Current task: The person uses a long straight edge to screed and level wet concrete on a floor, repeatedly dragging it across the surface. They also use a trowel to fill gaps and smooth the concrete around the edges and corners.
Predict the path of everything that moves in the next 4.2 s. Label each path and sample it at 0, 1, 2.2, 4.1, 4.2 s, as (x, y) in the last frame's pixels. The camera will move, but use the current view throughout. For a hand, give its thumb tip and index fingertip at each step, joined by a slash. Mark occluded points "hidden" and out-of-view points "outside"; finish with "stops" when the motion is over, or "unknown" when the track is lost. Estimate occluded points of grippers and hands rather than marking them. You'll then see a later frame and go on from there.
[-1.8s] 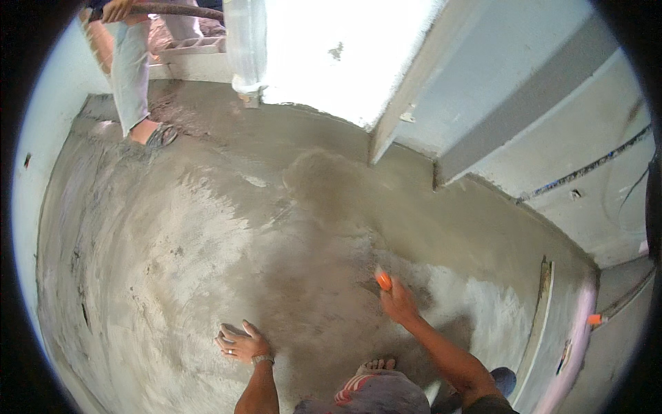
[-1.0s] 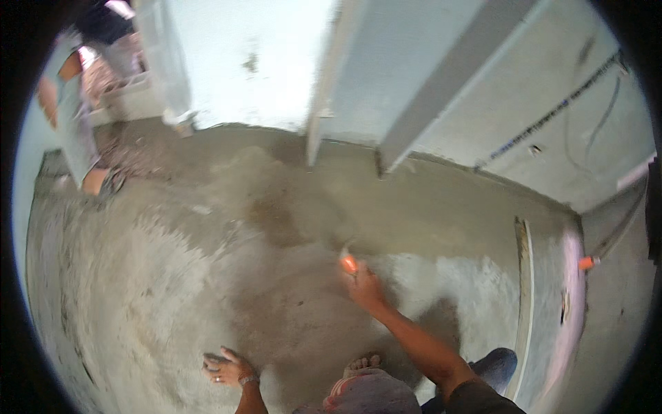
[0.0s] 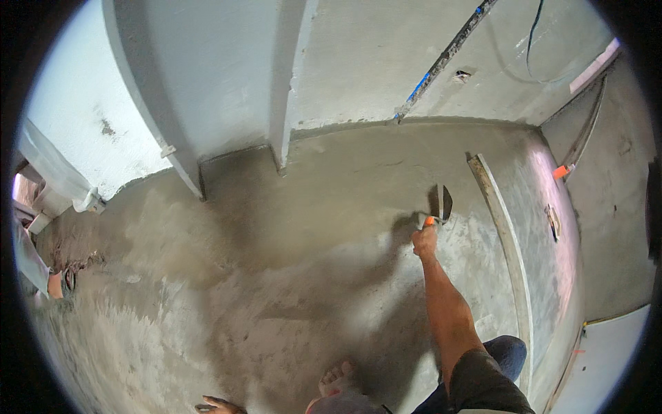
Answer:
orange-handled trowel: (433, 218) (358, 213) (288, 286) (256, 386) (256, 386)
left hand: (206, 396)/(197, 410) (206, 399)/(196, 413) (212, 396)/(203, 409) (208, 370)/(192, 378) (208, 368)/(192, 376)
right hand: (413, 232)/(421, 230) (359, 254)/(370, 238) (270, 296)/(276, 293) (424, 320)/(425, 304) (446, 312)/(449, 297)

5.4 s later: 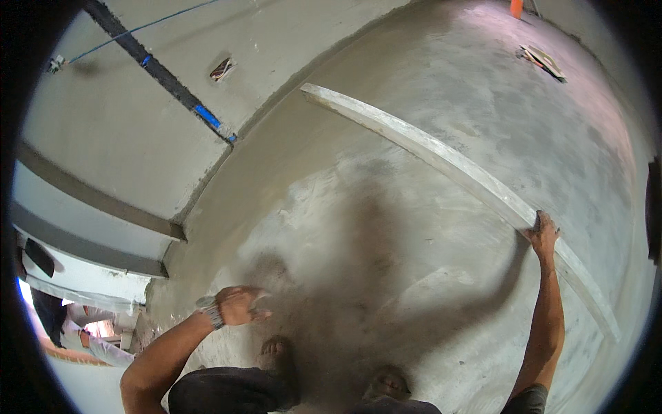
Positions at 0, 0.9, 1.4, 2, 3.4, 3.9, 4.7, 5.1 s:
long aluminum straight edge: (486, 186) (453, 163) (443, 160) (432, 168) (415, 186) (428, 186) (395, 191) (387, 200)
left hand: (270, 316)/(267, 294) (411, 203)/(409, 177) (429, 167)/(431, 137) (418, 175)/(423, 145) (410, 191)/(417, 161) unknown
right hand: (527, 234)/(539, 212) (514, 225)/(534, 202) (506, 223)/(534, 210) (499, 233)/(525, 217) (545, 348)/(555, 331) (530, 275)/(541, 250) (540, 279)/(546, 253) (538, 285)/(546, 255)

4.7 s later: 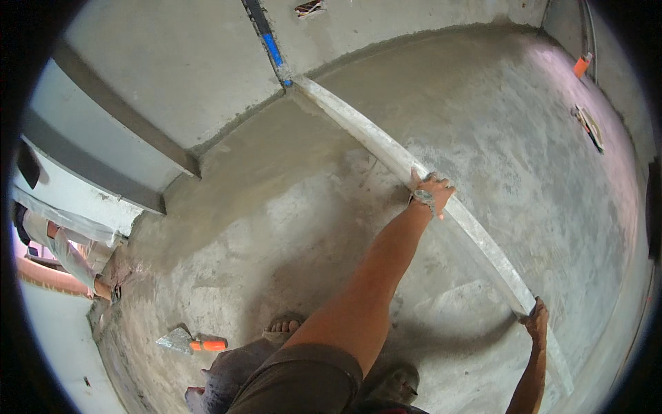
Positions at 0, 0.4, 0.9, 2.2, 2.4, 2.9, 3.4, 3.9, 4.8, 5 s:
orange-handled trowel: (192, 345) (192, 345) (192, 345) (192, 345) (192, 345) (192, 345) (192, 345) (199, 346) (333, 154) (322, 137)
long aluminum straight edge: (455, 212) (450, 219) (435, 227) (450, 218) (447, 219) (459, 214) (452, 189) (433, 157) (431, 169) (427, 168)
left hand: (439, 219)/(452, 189) (435, 224)/(448, 192) (422, 236)/(436, 206) (434, 218)/(449, 196) (431, 219)/(446, 197) (444, 208)/(459, 188) (320, 257)/(326, 231) (209, 336)/(212, 342) (331, 158)/(324, 158) (319, 141)/(314, 142)
right hand: (523, 319)/(534, 300) (521, 324)/(535, 302) (515, 334)/(530, 321) (506, 335)/(520, 325) (505, 337)/(521, 324) (504, 331)/(522, 319) (513, 324)/(528, 307) (492, 241)/(497, 221) (455, 231)/(478, 225) (459, 232)/(480, 225)

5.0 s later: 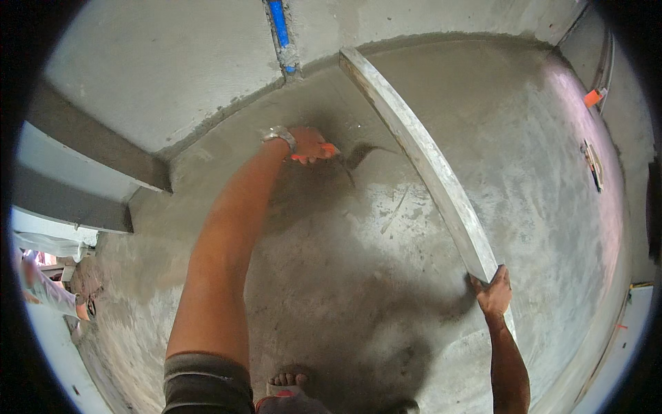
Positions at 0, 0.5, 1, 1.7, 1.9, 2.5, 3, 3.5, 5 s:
orange-handled trowel: (342, 160) (321, 124) (320, 136) (246, 153) (236, 139) (209, 166) (186, 194) (187, 360) hidden
long aluminum straight edge: (451, 202) (448, 198) (451, 199) (446, 193) (451, 195) (451, 194) (449, 192) (445, 188) (489, 308)
left hand: (329, 156)/(319, 154) (307, 125)/(294, 132) (312, 130)/(299, 142) (241, 159)/(234, 162) (235, 146)/(228, 148) (203, 167)/(193, 168) (184, 194)/(179, 192) (198, 370)/(183, 364) unknown
right hand: (475, 278)/(497, 274) (475, 279)/(496, 273) (476, 280)/(498, 273) (473, 276)/(495, 270) (477, 278)/(499, 270) (476, 277)/(497, 272) (476, 275)/(498, 267) (473, 275)/(494, 260) (487, 334)/(509, 318)

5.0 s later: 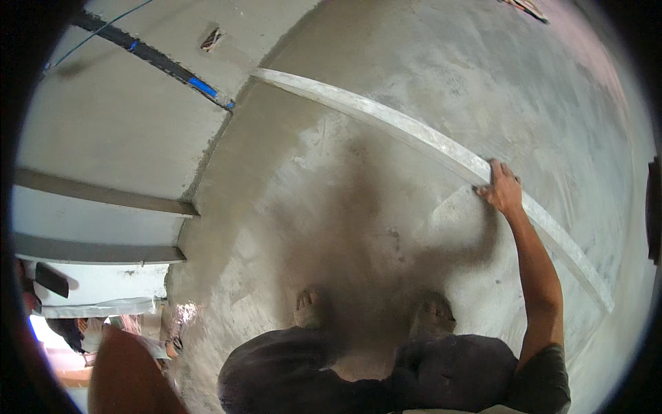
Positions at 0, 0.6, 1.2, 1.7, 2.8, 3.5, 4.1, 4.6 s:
long aluminum straight edge: (465, 166) (426, 137) (408, 138) (408, 139) (399, 149) (389, 162) (379, 176) (393, 168)
right hand: (483, 192)/(494, 165) (504, 211)/(529, 196) (508, 210)/(528, 199) (507, 215)/(527, 203) (503, 227)/(523, 215) (500, 233)/(520, 217) (497, 243)/(513, 224) (502, 242)/(523, 230)

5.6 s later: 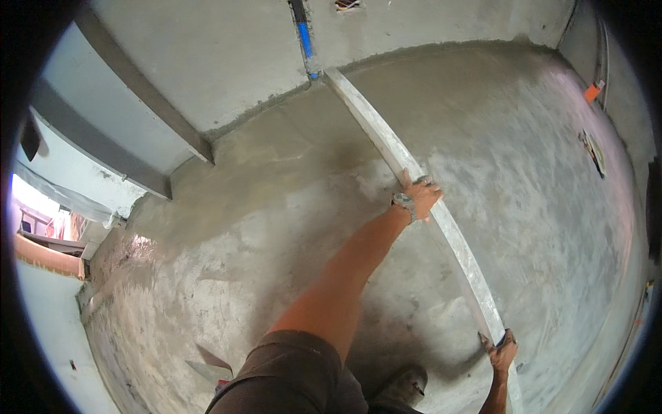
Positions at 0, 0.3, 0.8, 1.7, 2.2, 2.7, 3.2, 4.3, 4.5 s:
long aluminum straight edge: (445, 225) (437, 230) (426, 235) (410, 255) (421, 239) (416, 239) (424, 245) (437, 225) (436, 231)
left hand: (425, 219)/(439, 194) (419, 223)/(433, 198) (409, 231)/(420, 205) (390, 254)/(404, 226) (403, 235)/(417, 207) (398, 237)/(411, 211) (405, 243)/(422, 216) (419, 220)/(434, 198) (416, 226)/(430, 202)
right hand: (483, 338)/(502, 338) (478, 343)/(498, 342) (475, 347)/(496, 343) (469, 361)/(489, 358) (471, 350)/(491, 348) (466, 356)/(486, 352) (474, 359)/(493, 355) (478, 349)/(494, 344) (477, 351)/(493, 344)

